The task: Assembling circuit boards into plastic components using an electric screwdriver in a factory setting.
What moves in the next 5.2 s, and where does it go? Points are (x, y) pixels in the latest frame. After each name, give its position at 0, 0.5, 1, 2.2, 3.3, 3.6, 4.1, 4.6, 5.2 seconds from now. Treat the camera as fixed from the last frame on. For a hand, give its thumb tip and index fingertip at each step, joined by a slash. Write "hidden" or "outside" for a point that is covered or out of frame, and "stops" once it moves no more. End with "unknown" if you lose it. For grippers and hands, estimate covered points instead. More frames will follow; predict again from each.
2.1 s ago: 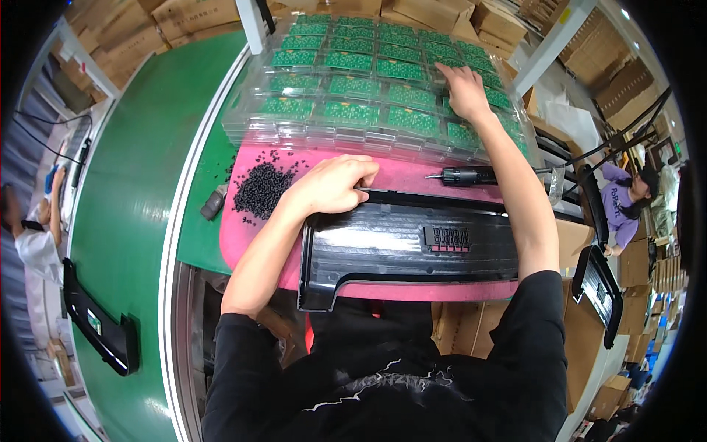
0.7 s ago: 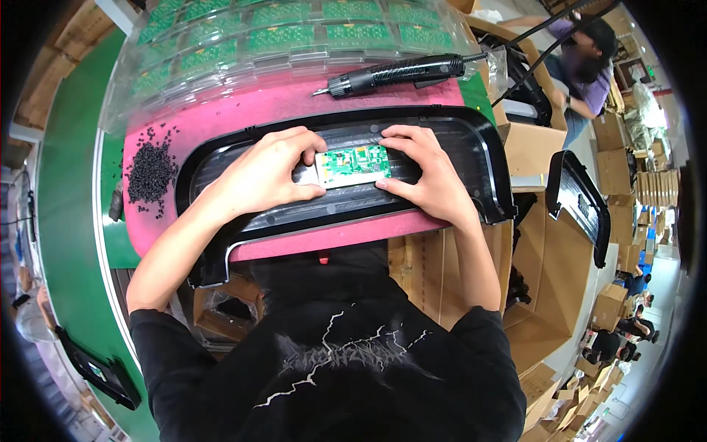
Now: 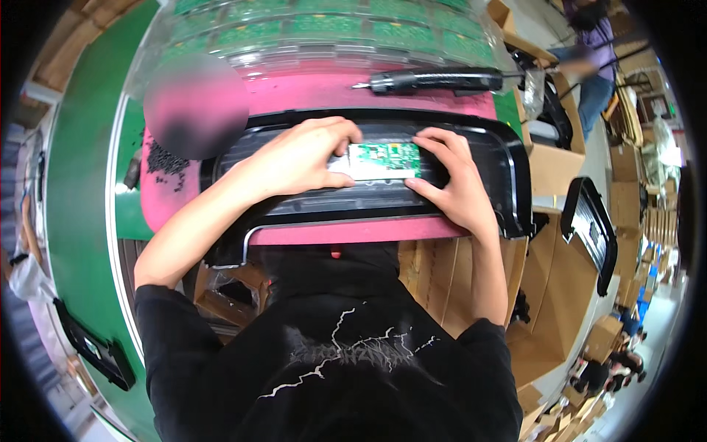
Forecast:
black electric screwdriver: (433, 81) (433, 81) (430, 53) (534, 200) (522, 236) (525, 238) (530, 135) (508, 125) (487, 97)
left hand: (347, 178)/(357, 137) (191, 123)/(197, 97) (185, 119)/(188, 107) (352, 170)/(369, 158) (343, 190)/(356, 175) (354, 189)/(367, 178) (345, 161)/(352, 153) (346, 175)/(343, 167) (338, 173)/(340, 167)
right hand: (417, 183)/(421, 142) (508, 117)/(522, 86) (456, 30)/(497, 28) (652, 232)/(628, 188) (637, 311)/(624, 258) (626, 328)/(621, 273) (541, 108)/(520, 98) (501, 93)/(488, 97) (456, 85)/(445, 85)

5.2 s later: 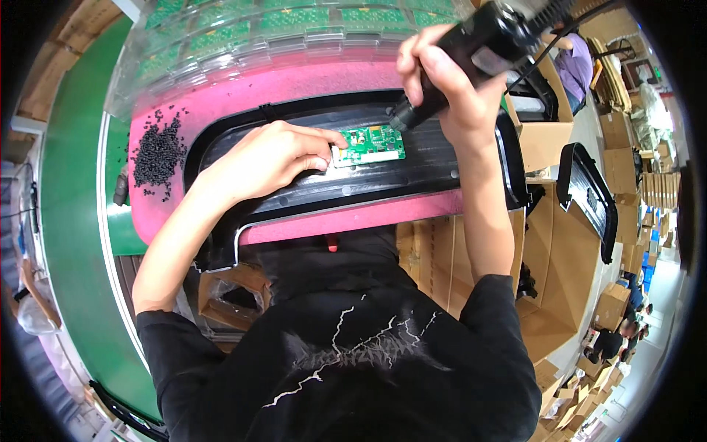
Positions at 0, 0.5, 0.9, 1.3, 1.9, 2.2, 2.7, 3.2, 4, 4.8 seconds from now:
black electric screwdriver: (462, 64) (479, 126) (461, 78) (468, 67) (446, 50) (419, 46) (468, 91) (499, 146) (455, 103) (462, 116)
left hand: (321, 163)/(322, 157) (327, 157)/(326, 147) (269, 91)/(283, 74) (237, 341)/(244, 321) (324, 268)/(320, 260) (316, 258)/(315, 258) (310, 308)/(313, 301) (306, 193)/(290, 174) (293, 141)/(295, 128) (305, 164)/(301, 150)
right hand: (426, 53)/(415, 55) (547, 128)/(482, 75) (413, 52)/(391, 54) (439, 44)/(397, 43) (352, 47)/(336, 43) (325, 55)/(317, 46) (515, 56)/(465, 45) (650, 195)/(606, 127) (404, 104)/(380, 79) (386, 113)/(372, 79)

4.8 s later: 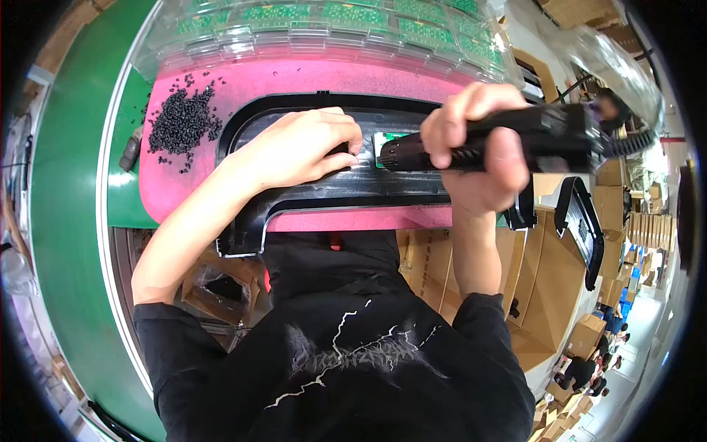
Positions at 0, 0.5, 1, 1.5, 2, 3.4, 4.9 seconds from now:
black electric screwdriver: (486, 141) (515, 164) (527, 143) (519, 126) (503, 109) (440, 80) (440, 80)
black curved plastic panel: (370, 157) (370, 157) (370, 157) (370, 157) (364, 154) hidden (62, 309)
black curved plastic panel: (580, 230) (580, 230) (580, 230) (580, 230) (580, 230) (572, 230) (382, 167)
green circuit board: (392, 149) (392, 149) (392, 149) (392, 149) (405, 153) hidden (56, 300)
left hand: (352, 160)/(350, 146) (358, 156)/(370, 134) (341, 153)/(348, 139) (336, 134)/(345, 123) (226, 180)/(207, 204) (54, 248)/(52, 255) (313, 125)/(312, 112)
right hand: (492, 136)/(479, 105) (596, 182)/(547, 125) (536, 128)/(521, 110) (518, 114)/(503, 101) (529, 80)/(517, 81) (564, 249)/(577, 242) outside

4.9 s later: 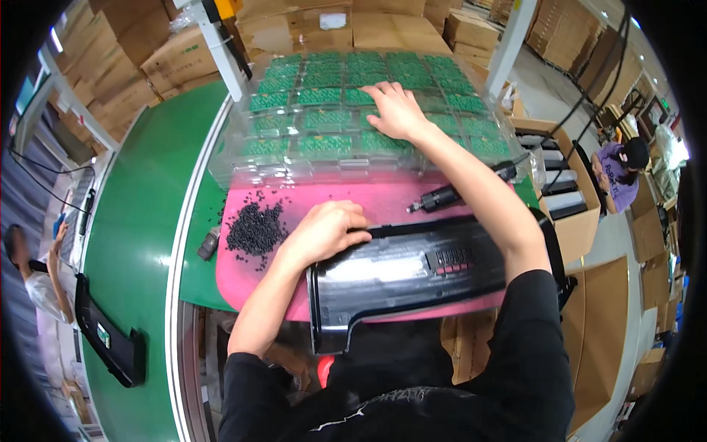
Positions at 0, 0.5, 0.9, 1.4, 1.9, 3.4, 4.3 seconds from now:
black electric screwdriver: (464, 187) (464, 187) (464, 187) (464, 187) (464, 187) (504, 211) (503, 249)
green circuit board: hidden (363, 77) (459, 197) (437, 267) (438, 263) (439, 256) (439, 256)
left hand: (367, 238)/(365, 227) (359, 213)/(355, 183) (412, 233)/(419, 183) (407, 283)/(415, 248) (405, 281)/(414, 247) (424, 249)/(432, 228) (417, 249)/(420, 243)
right hand: (376, 117)/(368, 88) (373, 102)/(388, 61) (465, 212)/(481, 151) (465, 283)/(465, 249) (466, 278)/(465, 245) (591, 180)/(546, 174) (602, 296)/(576, 244)

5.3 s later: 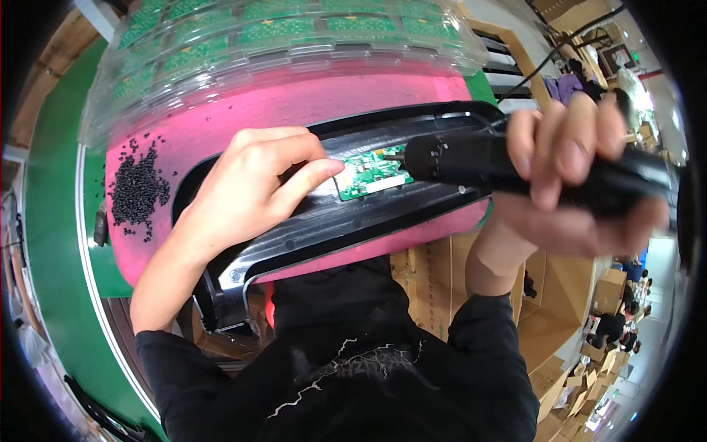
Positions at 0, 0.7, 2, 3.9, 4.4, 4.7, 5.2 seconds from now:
black electric screwdriver: (530, 171) (510, 109) (476, 170) (464, 167) (467, 184) (459, 182) (458, 162)
left hand: (334, 173)/(315, 170) (332, 204)/(328, 190) (343, 190)/(337, 170) (337, 181)/(332, 166) (337, 189)/(336, 172) (324, 168)/(337, 160) (325, 134)/(317, 125)
right hand: (656, 235)/(611, 147) (540, 87)/(482, 72) (651, 239)/(609, 152) (636, 236)/(575, 130) (614, 291)/(576, 156) (617, 281)/(542, 147) (566, 173)/(437, 109)

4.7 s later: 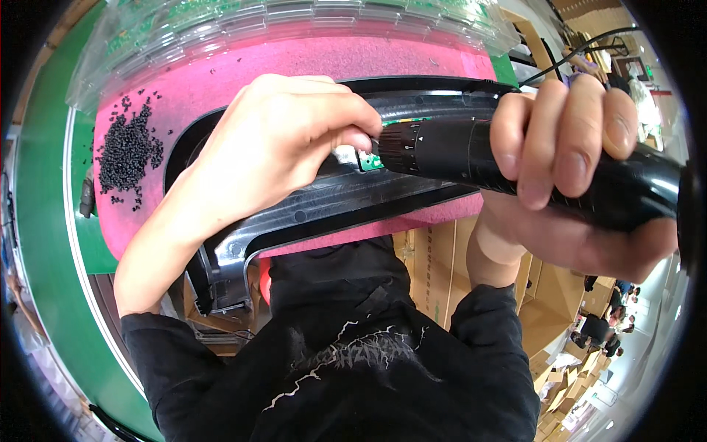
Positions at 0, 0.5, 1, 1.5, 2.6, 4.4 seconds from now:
black electric screwdriver: (519, 164) (504, 141) (486, 154) (522, 171) (559, 146) (486, 47)
black curved plastic panel: (348, 168) (348, 168) (348, 168) (348, 168) (348, 168) (344, 110)
black curved plastic panel: (620, 207) (620, 207) (620, 207) (620, 207) (620, 207) (609, 197)
green circuit board: (384, 147) (384, 147) (384, 147) (384, 147) (384, 147) (336, 120)
left hand: (347, 132)/(364, 123) (353, 93)/(344, 82) (355, 96)/(344, 87) (368, 145)/(370, 133) (357, 146)/(362, 131) (171, 239)/(211, 241)
right hand: (652, 289)/(619, 145) (627, 175)/(504, 79) (590, 257)/(484, 113) (656, 262)/(623, 159) (633, 165)/(577, 96) (609, 143)/(594, 140)

